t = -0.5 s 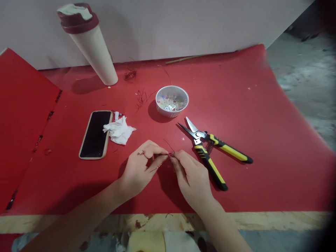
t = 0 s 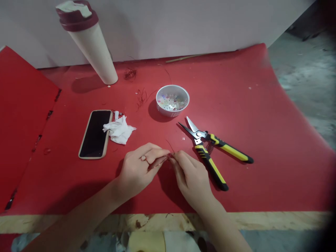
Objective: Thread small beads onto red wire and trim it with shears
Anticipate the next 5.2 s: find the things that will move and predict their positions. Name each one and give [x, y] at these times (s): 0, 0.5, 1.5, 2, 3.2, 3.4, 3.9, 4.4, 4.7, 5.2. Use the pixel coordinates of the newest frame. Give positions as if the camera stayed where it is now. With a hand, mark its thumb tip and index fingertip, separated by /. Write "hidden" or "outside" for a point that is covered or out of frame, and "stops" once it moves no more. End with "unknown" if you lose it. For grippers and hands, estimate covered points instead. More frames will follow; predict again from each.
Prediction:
thin red wire with small beads: [170, 155] [167, 156] [168, 155] [168, 156] [167, 159] [167, 156] [166, 157] [169, 161] [170, 163] [173, 168]
left hand: [163, 156]/[169, 154] [161, 157]/[165, 156] [162, 154]/[167, 157] [161, 154]/[167, 159] [164, 157]/[164, 164] [165, 155]/[163, 162] [169, 155]/[163, 159] [172, 163]/[165, 165] [176, 166]/[167, 169] [171, 170]/[170, 176]
right hand: [173, 159]/[172, 170] [172, 161]/[173, 174] [174, 160]/[174, 173] [173, 160]/[176, 175] [174, 164]/[170, 170] [173, 161]/[168, 157] [173, 164]/[163, 166] [173, 162]/[171, 165] [172, 163]/[176, 163] [175, 159]/[176, 158]

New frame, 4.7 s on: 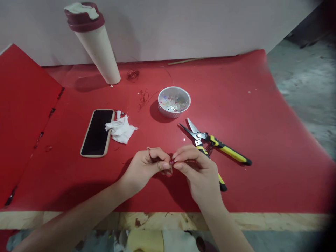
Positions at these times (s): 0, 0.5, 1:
thin red wire with small beads: [172, 162] [174, 167] [175, 169]
left hand: [177, 165]/[168, 168] [171, 169]/[171, 175] [165, 166]/[171, 176]
right hand: [173, 162]/[177, 162] [176, 158]/[177, 158] [174, 161]/[175, 155]

